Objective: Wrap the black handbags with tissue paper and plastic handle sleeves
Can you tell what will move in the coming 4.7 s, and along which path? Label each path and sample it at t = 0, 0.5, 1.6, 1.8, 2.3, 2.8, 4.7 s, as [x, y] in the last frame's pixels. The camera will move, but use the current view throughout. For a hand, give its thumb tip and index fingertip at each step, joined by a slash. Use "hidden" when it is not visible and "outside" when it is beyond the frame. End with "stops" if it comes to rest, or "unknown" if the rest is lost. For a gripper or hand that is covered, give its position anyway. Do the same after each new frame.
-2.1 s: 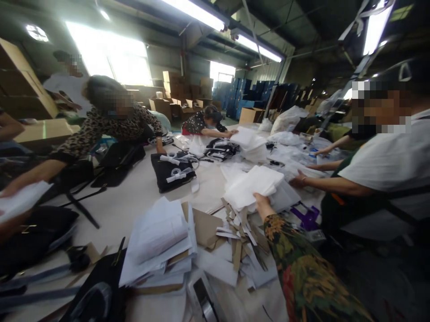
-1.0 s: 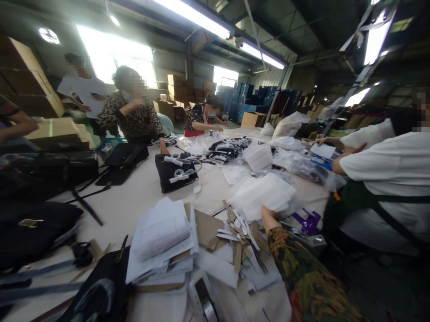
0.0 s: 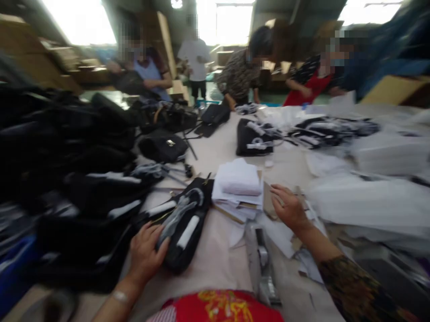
black handbag with plastic-sleeved straps: [183, 224] [184, 228] [186, 232] [183, 236] [181, 238] [179, 227] [190, 236]
left hand: [175, 226]/[173, 217] [127, 233]/[129, 222] outside outside outside [129, 314]/[151, 316] [151, 142]/[144, 140]
right hand: [271, 198]/[266, 191] [199, 247]/[200, 246] unknown

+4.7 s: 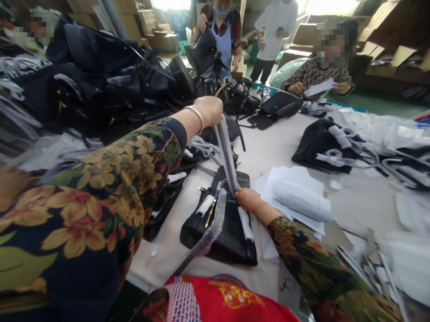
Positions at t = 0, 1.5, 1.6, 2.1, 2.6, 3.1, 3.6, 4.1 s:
black handbag with plastic-sleeved straps: [222, 222] [228, 228] [229, 227] [229, 235] [219, 258] [212, 269] [204, 291] [204, 297]
left hand: [226, 119]/[218, 115] [192, 244]/[167, 253] [196, 268]/[173, 278] [213, 282]/[197, 292] [225, 186]/[220, 197] [233, 183]/[232, 190] [224, 307]/[226, 292] [216, 278]/[219, 277]
right hand: [238, 199]/[237, 202] [237, 198]/[236, 199] [237, 198]/[236, 199] [229, 212]/[221, 199] [238, 207]/[236, 196] [211, 271]/[209, 260] [226, 259]/[226, 233] outside

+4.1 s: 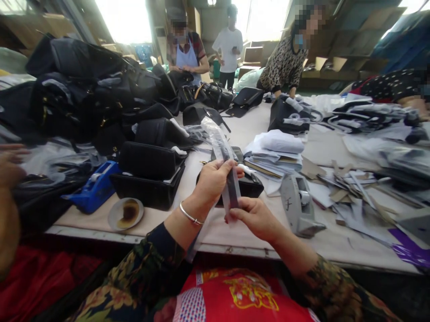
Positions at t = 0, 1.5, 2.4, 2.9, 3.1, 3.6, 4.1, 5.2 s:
black handbag with plastic-sleeved straps: [230, 177] [236, 200] [236, 204] [234, 201] [235, 203] [241, 199] [234, 197] [239, 202]
left hand: [234, 159]/[236, 164] [237, 259]/[234, 273] [230, 231]/[224, 235] [240, 231]/[236, 237] [219, 202]/[224, 210] [248, 139]/[247, 143] [249, 182]/[247, 190] [251, 247]/[250, 251]
right hand: [229, 212]/[230, 219] [241, 266]/[237, 274] [243, 265]/[236, 249] [233, 256]/[237, 272] [231, 264]/[238, 278] [246, 292]/[251, 298] [255, 249]/[257, 257] [243, 237]/[248, 250]

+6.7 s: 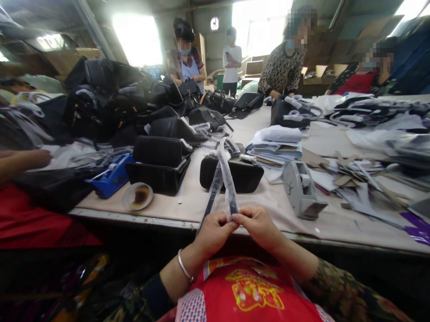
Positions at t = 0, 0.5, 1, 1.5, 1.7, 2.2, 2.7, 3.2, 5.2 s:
black handbag with plastic-sleeved straps: [232, 171] [230, 171] [231, 171] [232, 169] [233, 168] [230, 169] [228, 167] [227, 168] [225, 184]
left hand: [240, 222]/[237, 226] [235, 214]/[230, 221] [238, 225]/[238, 231] [239, 217]/[237, 214] [240, 218]/[238, 215] [237, 199]/[230, 207] [238, 184]/[231, 197] [242, 171]/[235, 178] [243, 224]/[242, 234]
right hand: [233, 216]/[233, 223] [236, 223]/[232, 226] [232, 224]/[238, 232] unknown

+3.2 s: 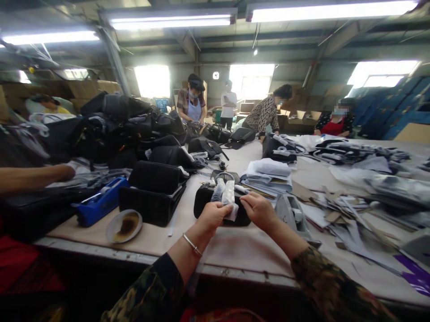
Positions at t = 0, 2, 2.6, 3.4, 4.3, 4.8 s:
black handbag with plastic-sleeved straps: [224, 200] [222, 217] [221, 215] [220, 217] [220, 217] [220, 214]
left hand: [237, 204]/[231, 211] [240, 265]/[238, 278] [234, 263]/[231, 274] [232, 263]/[233, 269] [229, 254]/[228, 262] [226, 232]/[226, 246]

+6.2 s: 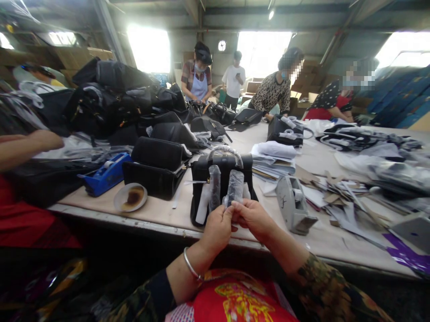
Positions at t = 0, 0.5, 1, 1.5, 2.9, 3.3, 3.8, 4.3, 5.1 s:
black handbag with plastic-sleeved straps: [223, 186] [222, 189] [222, 190] [223, 192] [218, 198] [217, 199] [220, 200] [223, 199] [224, 196]
left hand: [235, 205]/[237, 211] [231, 199]/[234, 206] [231, 195]/[233, 203] [235, 192]/[237, 202] [240, 217]/[233, 215] [238, 216]/[233, 215] [229, 205]/[234, 214] [229, 208]/[235, 217] [232, 212]/[237, 224]
right hand: [232, 202]/[236, 214] [241, 205]/[244, 206] [244, 208]/[247, 209] [247, 208]/[246, 213] [235, 207]/[240, 212] [233, 204]/[238, 211] [240, 207]/[232, 200] [239, 212]/[231, 209] [236, 193]/[238, 200]

